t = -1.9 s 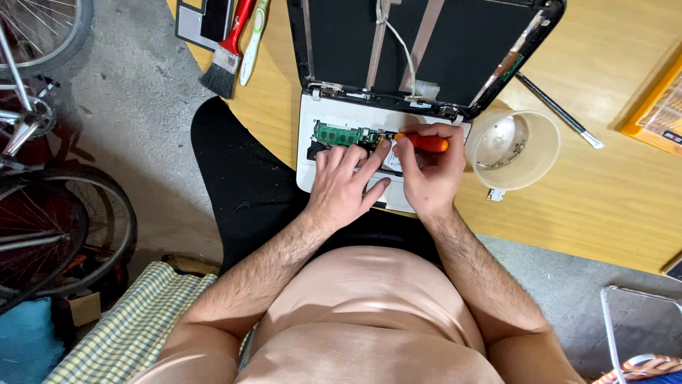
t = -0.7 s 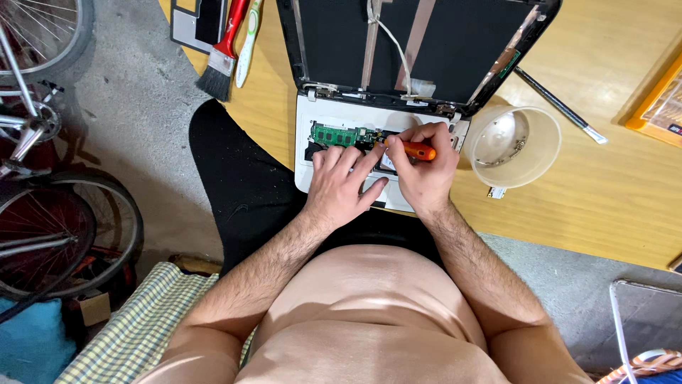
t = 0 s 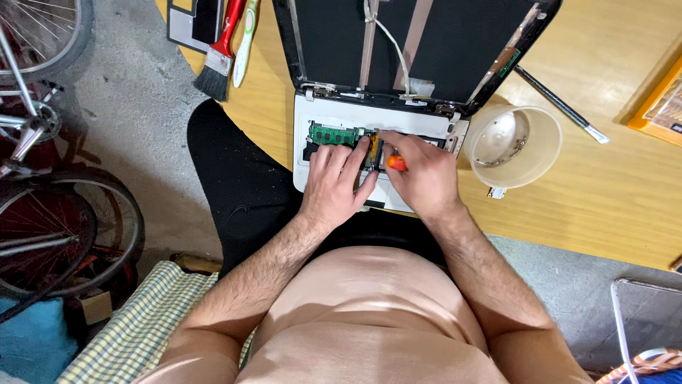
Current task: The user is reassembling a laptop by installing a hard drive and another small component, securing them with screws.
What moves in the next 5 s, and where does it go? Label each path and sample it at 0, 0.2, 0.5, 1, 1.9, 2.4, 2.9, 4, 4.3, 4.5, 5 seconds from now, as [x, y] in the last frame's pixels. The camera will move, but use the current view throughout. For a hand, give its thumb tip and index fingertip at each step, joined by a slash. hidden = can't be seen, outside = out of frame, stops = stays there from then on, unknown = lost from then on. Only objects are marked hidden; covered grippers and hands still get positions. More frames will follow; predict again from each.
orange-handled screwdriver: [396, 162] [381, 159] [382, 158] [385, 158] [429, 161] [413, 150] [410, 147] [415, 156] [412, 155] [409, 157] [406, 156]
right hand: [386, 148]/[380, 137] [379, 147]/[377, 140] [382, 146]/[378, 142] [381, 145]/[381, 142] [428, 151]/[412, 154] [396, 138]/[417, 143] [393, 135]/[413, 140] [400, 143]/[417, 147] [394, 144]/[409, 149] [390, 145]/[404, 149] [388, 147]/[400, 151]

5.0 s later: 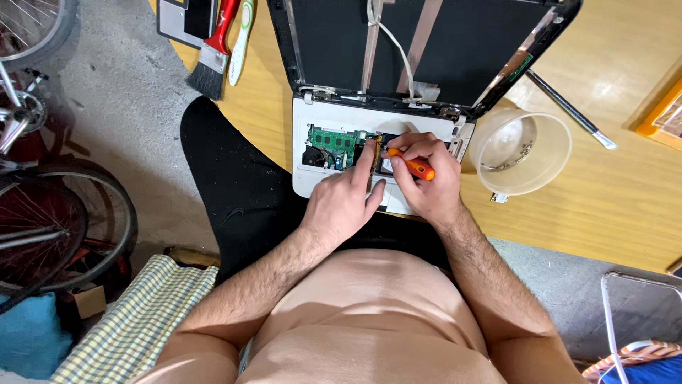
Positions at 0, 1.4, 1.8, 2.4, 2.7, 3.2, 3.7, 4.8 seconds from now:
orange-handled screwdriver: [411, 163] [409, 164] [413, 172] [423, 203] [421, 201] stops
left hand: [382, 184]/[373, 140] [367, 177]/[373, 146] [358, 172]/[355, 147] [367, 154]/[365, 153] [365, 154]/[365, 154] [369, 161]/[369, 157] [367, 160]/[369, 161] [374, 186]/[374, 175]
right hand: [392, 153]/[405, 158] [391, 153]/[407, 157] [398, 165]/[412, 167] [412, 196]/[424, 197] [411, 194]/[423, 195] [412, 192]/[423, 194] stops

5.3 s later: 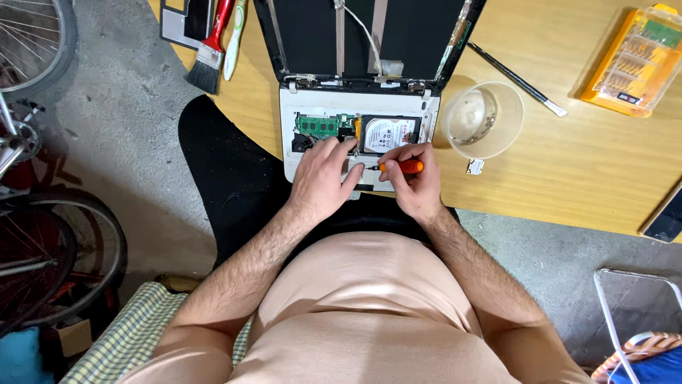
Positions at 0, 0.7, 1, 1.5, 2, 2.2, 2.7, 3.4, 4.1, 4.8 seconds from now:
orange-handled screwdriver: [400, 166] [439, 208] [461, 202] [526, 192] [521, 121] [510, 110] [512, 112] [481, 185] [467, 152] [464, 151]
clear plastic tub of screws: [484, 119] [484, 119] [484, 119] [484, 119] [487, 118] [484, 117] [487, 117] [518, 97] stops
left hand: [360, 167]/[355, 142] [367, 180]/[369, 172] [402, 182]/[396, 176] [484, 162]/[482, 102] [482, 156]/[477, 66] [479, 157]/[476, 71] [480, 160]/[479, 76] [418, 169]/[419, 142] [424, 164]/[428, 133] [426, 155]/[424, 132]
right hand: [390, 159]/[401, 160] [426, 200]/[440, 203] [448, 198]/[462, 198] [523, 187]/[525, 186] [508, 117]/[524, 111] [500, 106]/[511, 100] [501, 107]/[512, 102] [485, 180]/[485, 178] [455, 144]/[462, 143] [450, 142]/[458, 144]

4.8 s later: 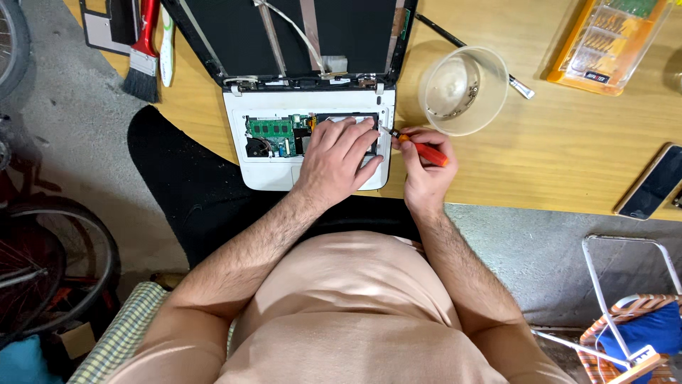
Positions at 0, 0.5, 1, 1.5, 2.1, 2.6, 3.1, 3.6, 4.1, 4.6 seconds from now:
orange-handled screwdriver: [422, 148] [421, 147] [421, 149] [422, 163] [424, 163] [419, 149] [409, 144] [403, 135] [404, 139] [401, 133]
right hand: [406, 139]/[416, 140] [406, 137]/[414, 138] [409, 142]/[417, 142] [405, 155]/[421, 156] [408, 154]/[425, 155] [402, 143]/[426, 141] [395, 141]/[410, 142] [400, 138]/[400, 131] [401, 142]/[399, 139] [394, 132]/[414, 134]

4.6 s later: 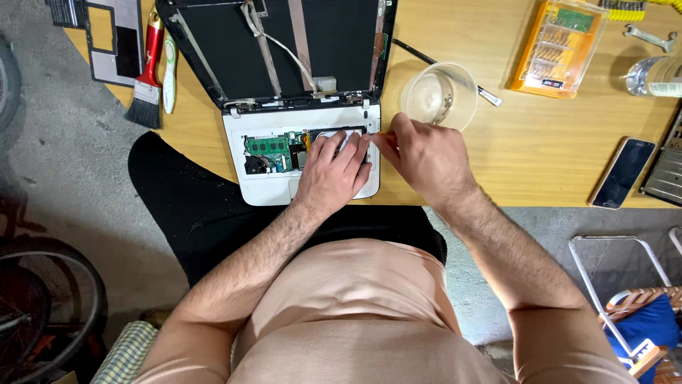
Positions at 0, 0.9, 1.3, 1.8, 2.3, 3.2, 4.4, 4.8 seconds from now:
orange-handled screwdriver: [388, 139] [380, 140] [381, 139] [382, 139] [384, 138] [384, 140] [485, 109] [469, 106]
right hand: [381, 138]/[399, 138] [383, 144]/[400, 143] [383, 138]/[406, 149] [386, 143]/[408, 152] [389, 139]/[404, 147] [377, 142]/[401, 148] [474, 108]/[483, 97] [464, 104]/[469, 93]

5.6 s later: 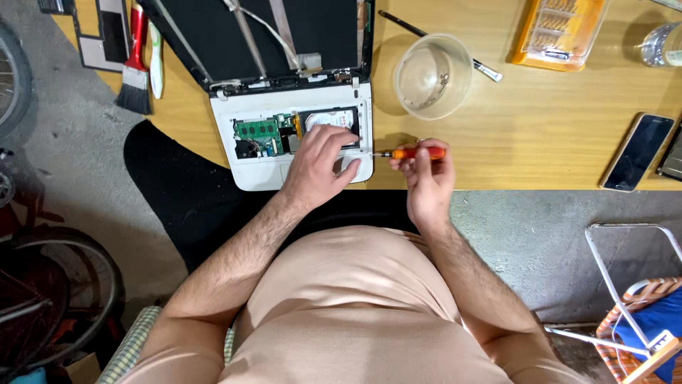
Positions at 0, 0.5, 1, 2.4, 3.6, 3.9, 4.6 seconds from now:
orange-handled screwdriver: [413, 154] [406, 153] [400, 143] [401, 143] [407, 148] stops
right hand: [423, 150]/[424, 143] [409, 150]/[414, 143] [400, 144]/[408, 139] [400, 142]/[408, 139] [405, 148]/[415, 143] stops

